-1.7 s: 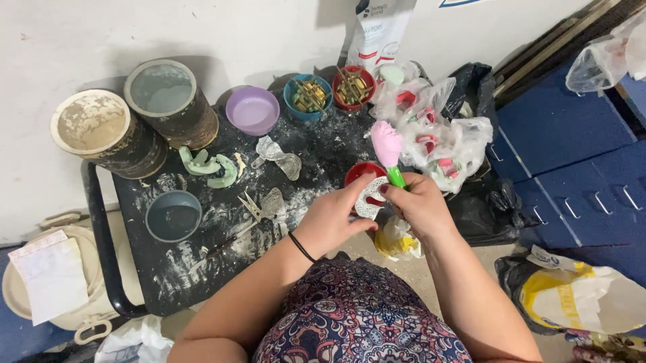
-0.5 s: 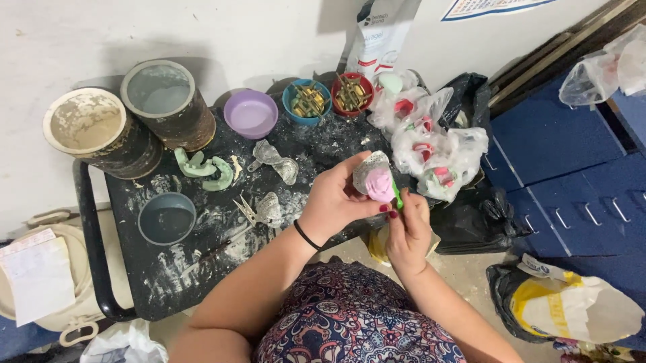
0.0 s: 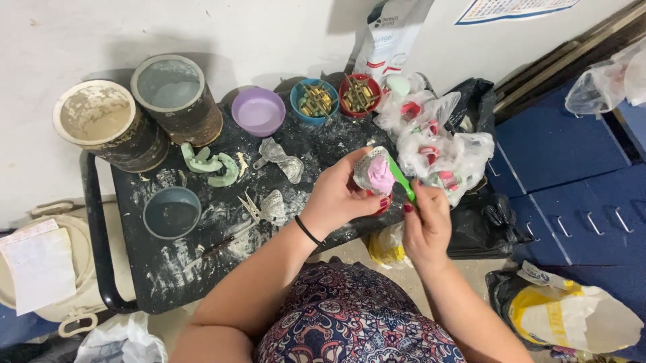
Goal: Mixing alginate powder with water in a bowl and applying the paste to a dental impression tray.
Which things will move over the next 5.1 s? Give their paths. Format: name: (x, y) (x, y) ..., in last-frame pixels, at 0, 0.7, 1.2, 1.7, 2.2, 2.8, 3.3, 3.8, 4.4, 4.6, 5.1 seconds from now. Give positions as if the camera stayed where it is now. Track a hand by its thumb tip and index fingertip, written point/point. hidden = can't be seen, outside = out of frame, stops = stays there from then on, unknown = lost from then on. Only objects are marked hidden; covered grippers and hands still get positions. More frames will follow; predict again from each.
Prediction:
green plastic spatula: (400, 176) (402, 177) (401, 158) (405, 156) (392, 173) (412, 184) (397, 187) (374, 189) (387, 178) (388, 181) (376, 183)
metal impression tray with pink alginate: (376, 171) (374, 165) (374, 168) (372, 169) (355, 167) (359, 182) (335, 166) (351, 158) (352, 166) (348, 158) (342, 154)
left hand: (383, 203)/(366, 153) (385, 200)/(368, 143) (382, 199)/(370, 143) (376, 206)/(370, 141) (364, 205)/(352, 143) (363, 208)/(362, 152) (348, 202)/(328, 148) (364, 196)/(343, 142) (358, 195)/(346, 141) (354, 190)/(341, 135) (357, 187)/(337, 141)
right hand: (410, 204)/(416, 181) (410, 202)/(417, 179) (421, 184)/(423, 159) (413, 180)/(420, 157) (409, 196)/(406, 177) (436, 184)/(442, 200) (425, 207)/(418, 189) (383, 213)/(386, 190) (429, 196)/(410, 179) (432, 192)/(412, 181) (403, 208)/(391, 189)

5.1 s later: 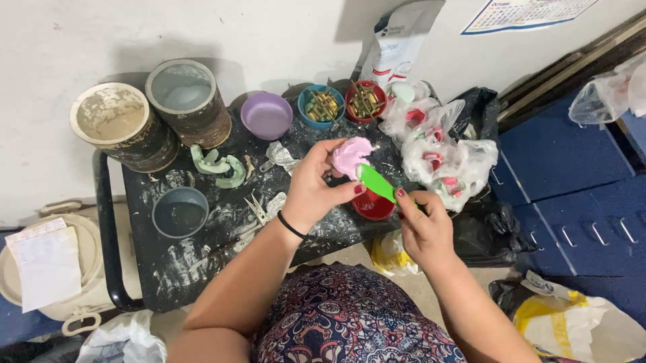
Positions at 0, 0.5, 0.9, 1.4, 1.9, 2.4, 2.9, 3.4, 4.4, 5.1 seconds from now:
green plastic spatula: (383, 188) (400, 190) (408, 187) (394, 174) (409, 189) (377, 193) (371, 197) (396, 193) stops
metal impression tray with pink alginate: (350, 157) (383, 174) (351, 165) (360, 169) (376, 173) (335, 154) (321, 208) stops
brass articulator with yellow dental cast: (364, 102) (364, 102) (364, 102) (364, 102) (364, 102) (364, 102) (364, 102) (364, 102) (363, 92) (389, 75)
left hand: (365, 190)/(345, 145) (393, 212)/(376, 161) (362, 196)/(346, 151) (369, 202)/(360, 150) (387, 210)/(368, 158) (350, 183)/(327, 146) (328, 228)/(313, 195) (319, 235)/(298, 203) (350, 150)/(346, 123) (393, 98)/(378, 68)
right hand: (409, 212)/(397, 193) (398, 215)/(411, 192) (416, 214)/(421, 193) (401, 211)/(407, 184) (408, 224)/(414, 193) (393, 225)/(392, 198) (364, 226)/(368, 215) (389, 213)/(394, 212) (372, 87)/(377, 89) (409, 59)/(394, 69)

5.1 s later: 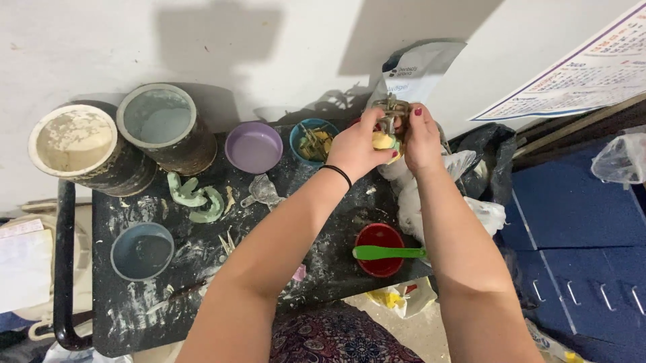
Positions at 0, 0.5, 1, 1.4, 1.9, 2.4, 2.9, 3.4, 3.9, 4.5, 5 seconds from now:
metal impression tray with pink alginate: (300, 272) (300, 272) (300, 272) (300, 272) (300, 272) (300, 272) (300, 272) (293, 271) (296, 269) (317, 281) (349, 325)
brass articulator with yellow dental cast: (390, 131) (401, 136) (393, 164) (359, 197) stops
brass articulator with green plaster base: hidden (369, 129) (375, 113) (379, 121) (383, 130) (368, 140) stops
left hand: (394, 152)/(381, 115) (372, 145)/(373, 109) (364, 115)/(369, 100) (365, 118)/(374, 106) (367, 127)/(374, 106) (282, 184)/(281, 160) (274, 258)/(281, 229) (288, 280)/(306, 232) (288, 279)/(313, 234) (318, 310)/(327, 230) (351, 360)/(356, 266)
right hand: (418, 107)/(401, 114) (433, 96)/(410, 122) (415, 141)/(406, 154) (376, 176)/(372, 175) (409, 123)/(405, 115) (387, 131)/(386, 126) (355, 200)/(349, 197) (344, 292)/(345, 276) (344, 302)/(350, 285) (328, 315)/(346, 276) outside/(385, 287)

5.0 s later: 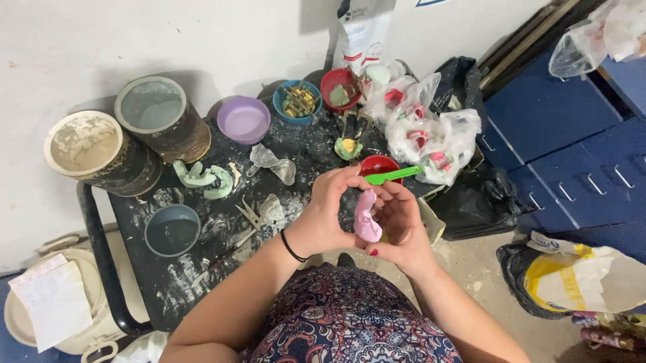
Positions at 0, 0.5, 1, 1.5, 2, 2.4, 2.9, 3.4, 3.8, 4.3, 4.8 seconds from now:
metal impression tray with pink alginate: (366, 216) (384, 205) (440, 207) (447, 210) (419, 199) (378, 179) (357, 188) (358, 187) (358, 188) (359, 186) (387, 216)
brass articulator with yellow dental cast: (350, 137) (350, 137) (350, 137) (346, 144) (334, 142) (332, 173) (329, 181) (329, 183) (330, 184) (326, 182) (338, 196)
left hand: (377, 249)/(359, 166) (379, 240)/(378, 157) (356, 124)/(367, 111) (357, 113)/(353, 118) (333, 129)/(328, 140) (298, 153)/(314, 155) (305, 166)/(319, 152) (305, 169)/(325, 155) (308, 171)/(327, 166) (297, 167)/(320, 154) (259, 177)/(328, 158)
right hand: (365, 256)/(388, 183) (391, 237)/(409, 173) (480, 227)/(442, 183) (483, 228)/(448, 186) (433, 225)/(424, 174) (370, 217)/(377, 153) (357, 222)/(347, 162) (359, 216)/(349, 161) (361, 217)/(353, 164) (371, 230)/(375, 151) (391, 223)/(429, 187)

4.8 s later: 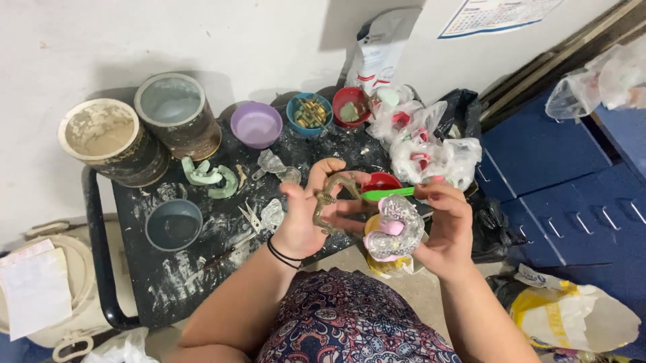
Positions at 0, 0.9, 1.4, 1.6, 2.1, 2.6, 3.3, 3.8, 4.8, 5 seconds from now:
metal impression tray with pink alginate: (395, 228) (394, 200) (362, 182) (365, 182) (372, 188) (379, 183) (393, 174) (394, 168) (387, 166) (386, 167)
brass articulator with yellow dental cast: (348, 205) (365, 199) (359, 195) (361, 196) (362, 196) (360, 191) (358, 181) (364, 178) (366, 183) (366, 183)
left hand: (277, 177)/(342, 167) (344, 177)/(353, 166) (343, 166)/(375, 163) (343, 165)/(377, 165) (353, 169)/(366, 163) (342, 169)/(351, 162) (352, 170)/(336, 154) (377, 187)/(341, 157) (377, 200)/(361, 171) (375, 200)/(360, 173)
right hand: (397, 235)/(437, 204) (392, 219)/(407, 189) (407, 241)/(451, 210) (397, 264)/(443, 214) (391, 269)/(453, 219) (396, 263)/(456, 212) (378, 250)/(444, 204) (384, 248)/(443, 201) (389, 263)/(427, 214) (394, 266)/(430, 227)

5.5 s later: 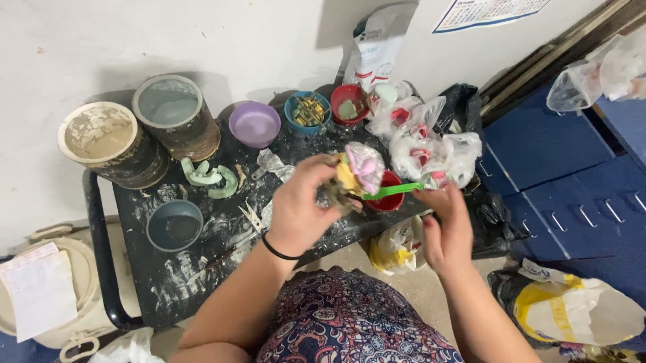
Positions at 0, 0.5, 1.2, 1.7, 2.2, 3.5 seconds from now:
metal impression tray with pink alginate: (364, 166) (340, 216) (339, 214) (344, 237) (341, 250) (343, 245)
brass articulator with yellow dental cast: (345, 182) (314, 209) (318, 209) (321, 203) (335, 211) (348, 204)
left hand: (359, 197)/(336, 169) (333, 225)/(311, 186) (340, 238)/(334, 183) (310, 237)/(337, 167) (309, 254)/(362, 181) (349, 245)/(382, 178)
right hand: (430, 220)/(455, 182) (385, 217)/(387, 190) (385, 213)/(389, 191) (427, 241)/(394, 209) (426, 220)/(390, 198) (380, 268)/(366, 217)

